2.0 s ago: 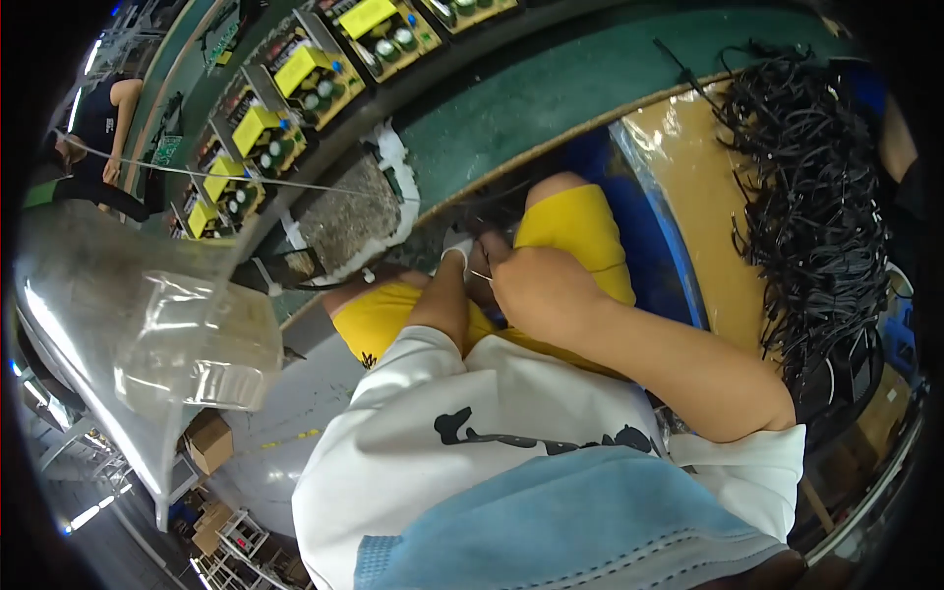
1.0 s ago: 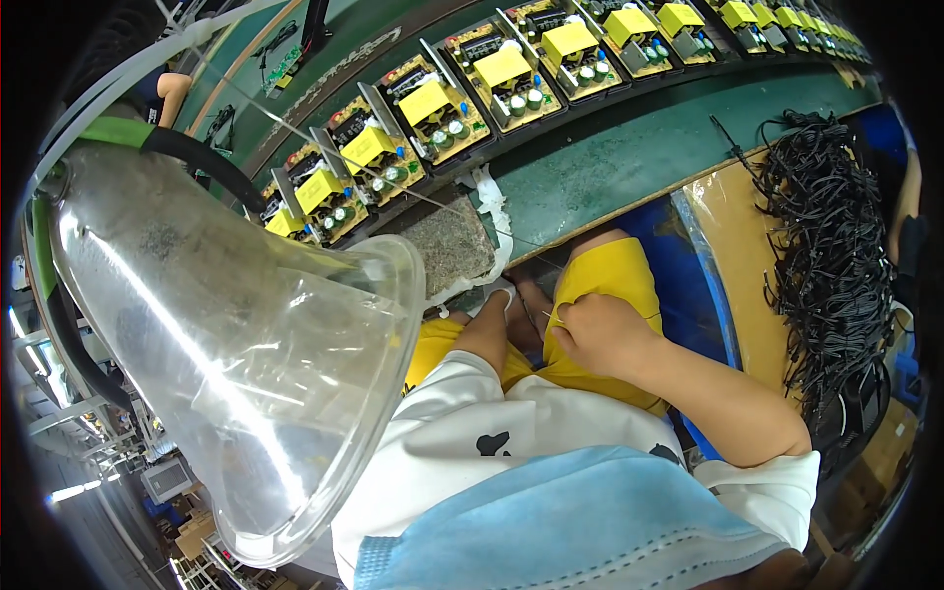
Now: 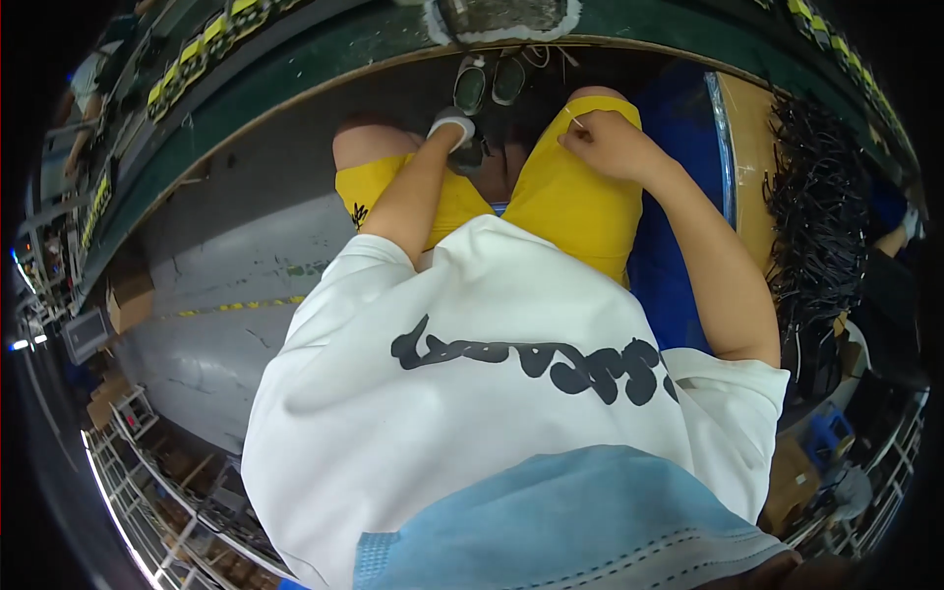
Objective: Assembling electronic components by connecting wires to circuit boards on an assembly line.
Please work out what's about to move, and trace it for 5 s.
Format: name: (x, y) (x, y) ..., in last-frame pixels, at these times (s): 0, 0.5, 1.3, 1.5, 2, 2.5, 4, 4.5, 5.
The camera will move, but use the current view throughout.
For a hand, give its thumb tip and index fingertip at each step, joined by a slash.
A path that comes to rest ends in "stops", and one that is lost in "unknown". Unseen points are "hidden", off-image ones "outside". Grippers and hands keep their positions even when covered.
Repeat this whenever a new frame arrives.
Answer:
bundled black cable: hidden hidden (530, 87) (545, 77) (573, 106) (578, 108) (576, 92) (407, 101) (456, 104)
thin silver solder wire: (577, 122) (588, 118) (594, 100) (593, 98) (591, 106) (588, 114) (582, 105) (664, 84) (568, 103)
left hand: (484, 125)/(476, 125) (501, 107)/(495, 98) (518, 93)/(521, 79) (534, 98)/(540, 84) (562, 118)/(561, 98) (560, 124)/(559, 116) (555, 97)/(563, 92) (416, 92)/(420, 94) (445, 96)/(446, 98)
right hand: (574, 143)/(587, 145) (574, 139)/(585, 143) (589, 121)/(588, 96) (584, 118)/(582, 86) (579, 117)/(582, 94) (587, 100)/(594, 100) (566, 117)/(568, 114) (660, 90)/(663, 89) (595, 112)/(597, 114)

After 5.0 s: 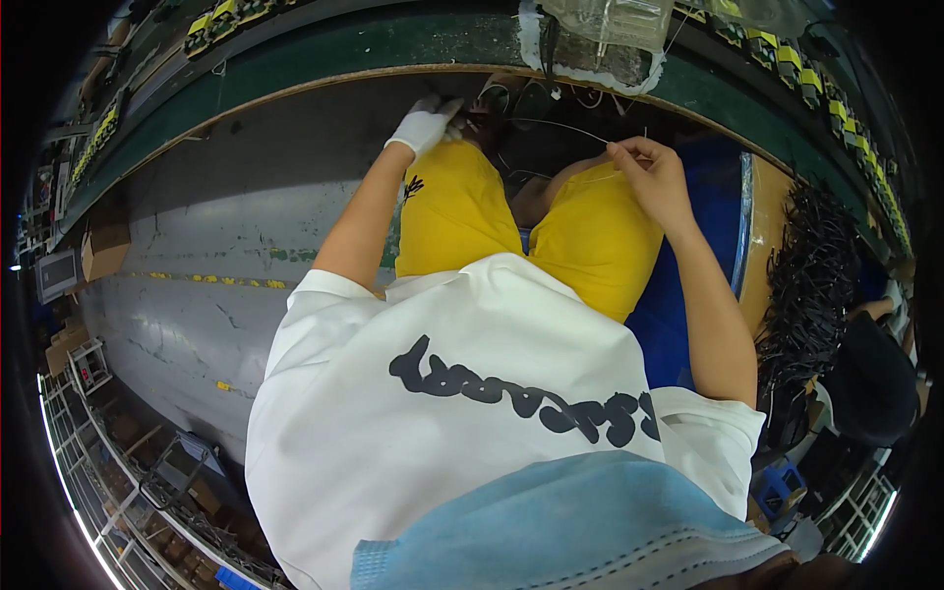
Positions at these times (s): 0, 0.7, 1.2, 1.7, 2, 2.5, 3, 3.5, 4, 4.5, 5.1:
bundled black cable: (469, 117) (433, 119) (365, 160) (336, 176) (338, 185) (370, 177) (530, 227) (560, 225) (602, 250) (575, 225) (556, 220)
power adapter circuit board with plug: (196, 37) (196, 37) (196, 37) (196, 37) (196, 37) (196, 37) (196, 37) (180, 44) (165, 51) (151, 58) (497, 208)
thin silver solder wire: (590, 136) (653, 144) (604, 137) (640, 157) hidden hidden hidden hidden hidden hidden hidden
left hand: (460, 107)/(459, 109) (433, 131)/(440, 114) (356, 153)/(367, 151) (326, 171)/(334, 169) (329, 180)/(337, 178) (363, 160)/(372, 157) (520, 186)/(529, 189) (536, 186)/(550, 175) (173, 81)/(145, 23) (174, 86)/(161, 28) (478, 244)/(533, 148)
right hand: (616, 149)/(617, 151) (652, 142)/(658, 150) (630, 126)/(621, 140) (643, 159)/(645, 155) (655, 210)/(656, 210) (637, 296)/(640, 301) (585, 200)/(584, 196) (587, 163)/(575, 169) (584, 177)/(574, 189) (585, 179)/(579, 192) (565, 202)/(553, 173)

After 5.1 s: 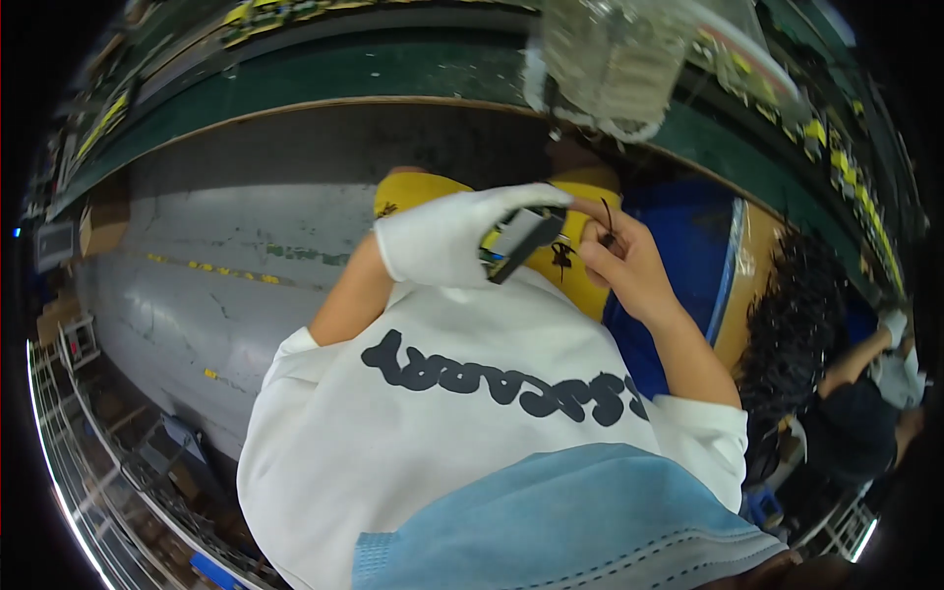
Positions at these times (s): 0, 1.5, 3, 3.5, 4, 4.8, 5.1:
bundled black cable: (566, 255) (611, 225) (541, 298) (576, 248) (593, 216) (590, 166) hidden
power adapter circuit board with plug: (519, 242) (564, 184) (568, 188) (565, 199) (530, 231) (546, 185) (559, 171)
thin silver solder wire: hidden (662, 240) hidden (635, 222) (633, 198) (632, 239) (628, 160)
left hand: (498, 271)/(557, 192) (566, 222)/(555, 151) (571, 234)/(558, 155) (561, 237)/(557, 172) (554, 226)/(587, 205) (585, 192)/(589, 178) (605, 179)/(599, 162)
right hand: (577, 242)/(567, 211) (614, 237)/(620, 201) (601, 232)/(586, 225) (596, 231)/(594, 226) (602, 220)/(602, 230) (642, 197)/(628, 191) (639, 178)/(641, 176)

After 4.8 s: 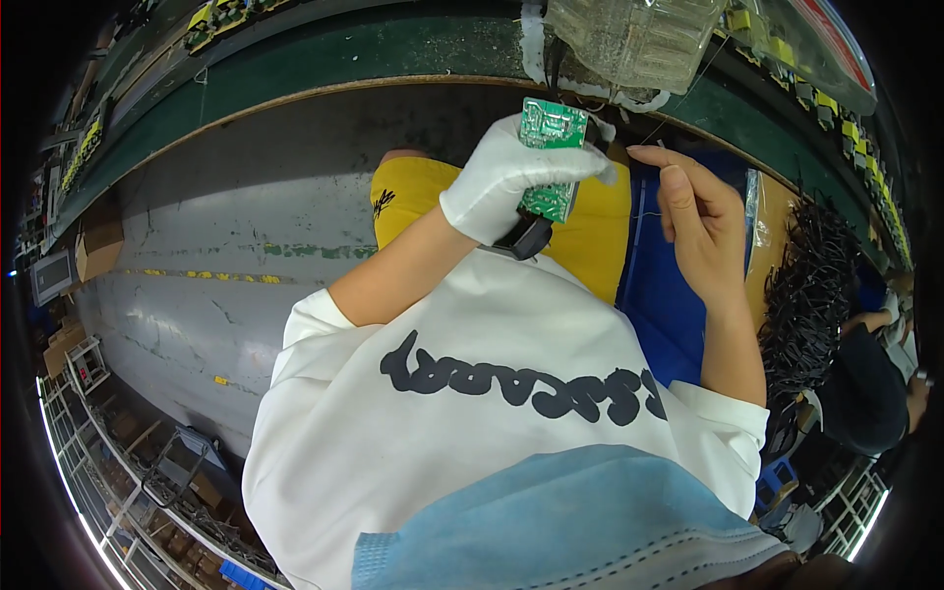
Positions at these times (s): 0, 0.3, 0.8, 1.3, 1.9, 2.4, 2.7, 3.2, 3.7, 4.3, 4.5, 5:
bundled black cable: (597, 136) hidden hidden hidden hidden hidden hidden hidden hidden outside outside outside
power adapter circuit board with plug: (550, 159) (564, 144) (571, 145) (571, 144) (577, 138) (578, 137) (579, 144) (467, 163) (453, 19) outside outside outside
thin silver solder wire: (649, 215) (641, 129) (649, 127) (657, 126) (633, 117) (630, 108) (660, 123) hidden hidden hidden hidden hidden
left hand: (595, 165)/(596, 149) (616, 150)/(608, 132) (624, 152)/(610, 128) (617, 146)/(609, 130) (626, 138)/(628, 133) (628, 140)/(627, 131) (629, 150)/(625, 134) (497, 191)/(497, 133) unknown
right hand: (657, 169)/(641, 162) (655, 148)/(656, 145) unknown

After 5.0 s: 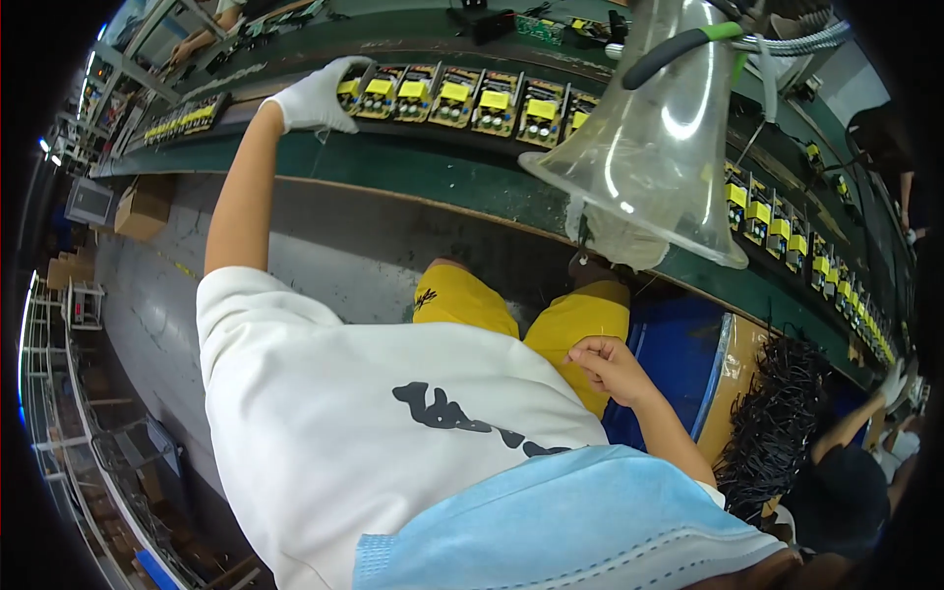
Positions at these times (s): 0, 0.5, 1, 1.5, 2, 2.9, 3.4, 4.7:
power adapter circuit board with plug: (351, 90) (299, 98) (575, 333) (547, 305) (541, 316) (544, 328) (543, 332) hidden
bundled black cable: hidden hidden hidden hidden hidden hidden (851, 357) (836, 331)
left hand: (348, 127)/(369, 65) (321, 136)/(305, 74) (559, 384)/(589, 321) (543, 317)/(540, 263) (532, 307)/(544, 279) (541, 321)/(552, 298) (541, 324)/(555, 302) unknown
right hand: (573, 350)/(568, 361) (563, 366)/(557, 375) (580, 349)/(604, 303) (671, 344)/(688, 326) (792, 333)/(797, 335) (866, 349)/(862, 347) (897, 354)/(895, 348) (884, 351)/(876, 338)

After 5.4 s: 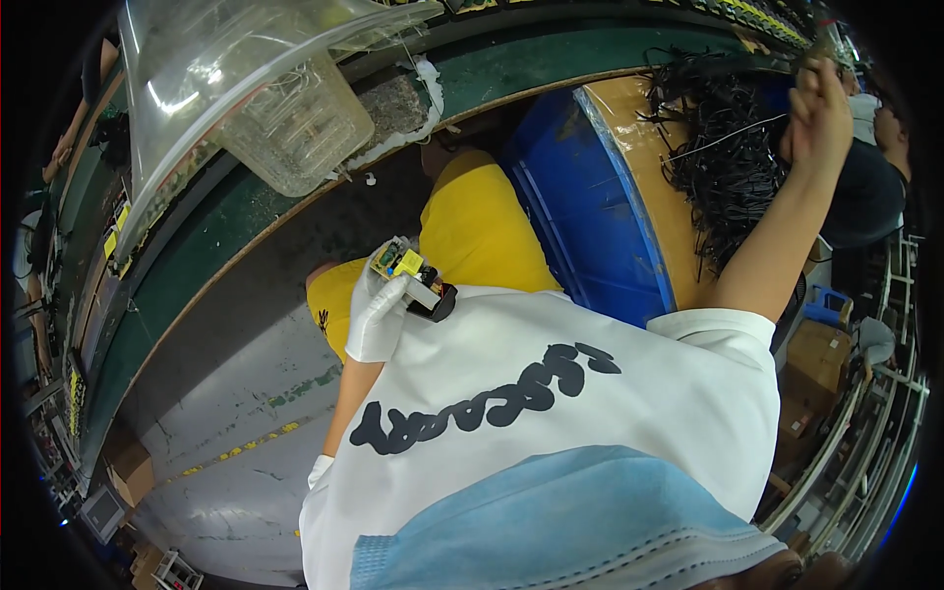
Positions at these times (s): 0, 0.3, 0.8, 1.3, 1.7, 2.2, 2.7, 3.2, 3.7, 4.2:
power adapter circuit board with plug: (413, 276) (416, 273) (408, 245) (409, 224) (406, 228) (403, 230) (403, 234) (402, 256) (386, 284) (382, 266)
bundled black cable: (789, 62) (850, 95) (467, 232) (438, 232) (438, 241) (441, 273) (445, 274) (440, 247) (424, 234) (412, 222)
thin silver solder wire: (730, 136) (751, 143) (526, 163) (510, 171) (497, 177) (481, 184) (483, 184) (477, 184) (471, 185) (480, 211)
left hand: (402, 278)/(401, 243) (406, 275)/(404, 241) (414, 262)/(396, 211) (421, 256)/(388, 193) (422, 257)/(388, 197) (422, 260)/(381, 203) (423, 263)/(384, 209) (414, 263)/(395, 216) (382, 268)/(424, 220) (388, 250)/(417, 220)

